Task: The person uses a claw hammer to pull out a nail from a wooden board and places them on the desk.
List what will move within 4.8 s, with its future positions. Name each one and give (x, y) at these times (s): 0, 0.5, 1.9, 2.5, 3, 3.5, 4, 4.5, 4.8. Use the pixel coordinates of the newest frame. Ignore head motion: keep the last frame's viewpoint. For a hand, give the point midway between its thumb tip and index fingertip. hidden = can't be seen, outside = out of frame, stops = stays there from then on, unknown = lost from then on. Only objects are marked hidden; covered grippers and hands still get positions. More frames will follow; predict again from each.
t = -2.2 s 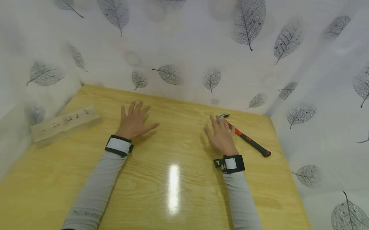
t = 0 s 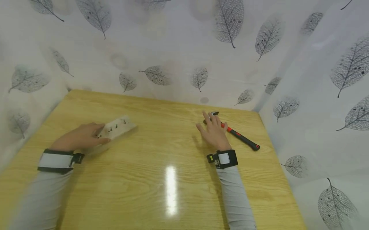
wooden board: (108, 134) (145, 138) (167, 137) (171, 136) stops
small dark nail: (110, 130) (147, 131) (165, 131) (170, 130) stops
small dark nail: (116, 126) (149, 125) (164, 126) (168, 125) stops
small dark nail: (125, 121) (151, 119) (163, 119) (166, 118) stops
left hand: (106, 133) (140, 141) (162, 146) (168, 146) (156, 131) (142, 111) (137, 114) (129, 111) (128, 111)
right hand: (200, 118) (199, 118) (200, 121) (204, 121) (217, 127) (239, 134) (238, 141) stops

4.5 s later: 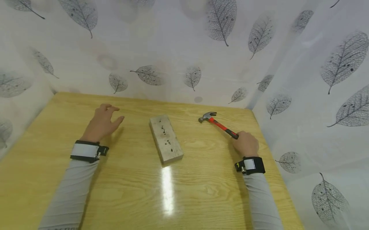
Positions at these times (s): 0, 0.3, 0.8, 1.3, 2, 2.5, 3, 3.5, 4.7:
red and black claw hammer: (225, 129) (224, 131) (208, 127) (172, 131) (160, 135) (163, 129) (166, 124) (179, 133) (190, 129)
left hand: (121, 114) (121, 114) (129, 112) (168, 130) (155, 141) (153, 135) (161, 134) (174, 143) (155, 127)
right hand: (235, 141) (234, 141) (220, 136) (188, 137) (175, 138) (191, 105) (190, 107) (200, 120) (205, 112)

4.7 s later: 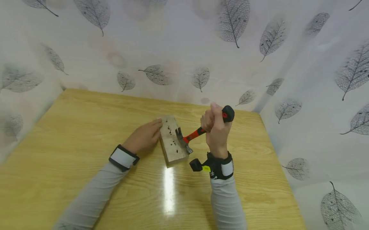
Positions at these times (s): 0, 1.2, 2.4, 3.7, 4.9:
red and black claw hammer: (199, 132) (168, 106) (187, 121) (204, 128) (202, 129)
small dark nail: (171, 133) hidden (170, 131) (175, 130) (140, 114)
left hand: (161, 127) (159, 129) (159, 129) (177, 135) (140, 117)
right hand: (214, 114) (154, 85) (194, 100) (222, 109) (214, 107)

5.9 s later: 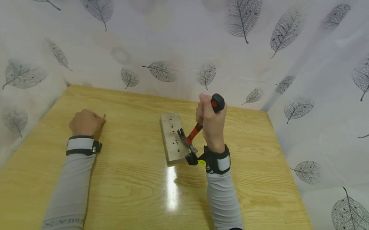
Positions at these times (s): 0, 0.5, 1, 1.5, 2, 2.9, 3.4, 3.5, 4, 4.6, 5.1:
red and black claw hammer: (198, 127) (201, 124) (195, 123) (182, 107) (165, 96) (182, 111) (186, 114) (189, 113) (201, 115) (205, 117) (201, 119)
small dark nail: (172, 125) (172, 125) (172, 125) hidden hidden (169, 121) (170, 120) (171, 120) (176, 118) (177, 119) (171, 122)
left hand: (102, 121) (107, 106) (161, 123) (162, 126) (156, 127) (160, 127) (162, 126) (162, 126) (163, 126) (173, 125) (171, 123)
right hand: (203, 106) (209, 105) (199, 105) (171, 80) (150, 78) (178, 80) (188, 89) (194, 90) (217, 94) (221, 96) (215, 98)

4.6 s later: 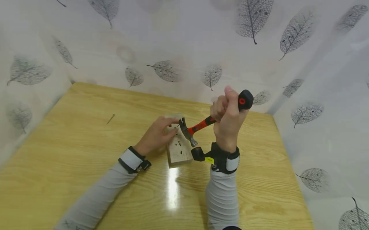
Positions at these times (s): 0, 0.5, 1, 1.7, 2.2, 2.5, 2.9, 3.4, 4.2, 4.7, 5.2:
red and black claw hammer: (209, 121) (206, 123) (204, 123) (205, 123) (205, 123) (203, 120) (199, 119) (192, 117) (180, 96) (172, 90) (186, 98)
small dark nail: (180, 121) (174, 123) (152, 113) (117, 117) (116, 117) (115, 118) stops
left hand: (177, 127) (174, 125) (152, 115) (114, 119) (113, 120) (130, 113) (163, 124) (166, 129) (166, 127) (165, 129) (165, 125)
right hand: (227, 99) (221, 101) (218, 101) (217, 101) (216, 100) (210, 98) (205, 98) (193, 92) (170, 70) (159, 68) (185, 70)

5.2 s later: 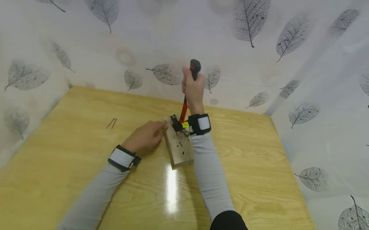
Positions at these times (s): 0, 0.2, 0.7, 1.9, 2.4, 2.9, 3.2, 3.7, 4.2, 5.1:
red and black claw hammer: (186, 101) (194, 106) (202, 112) (206, 123) (205, 124) (207, 125) (210, 126) (210, 127) (223, 132) (229, 143)
small dark nail: (173, 118) (175, 118) (178, 116) (174, 128) (169, 124) (127, 121) (118, 121) (118, 121) hidden hidden
left hand: (165, 128) (165, 129) (165, 128) (173, 131) (167, 126) (127, 123) (116, 124) (117, 124) (117, 114) (133, 113)
right hand: (184, 73) (199, 81) (214, 92) (219, 102) (218, 102) (216, 101) (217, 99) (218, 99) (234, 102) (229, 112)

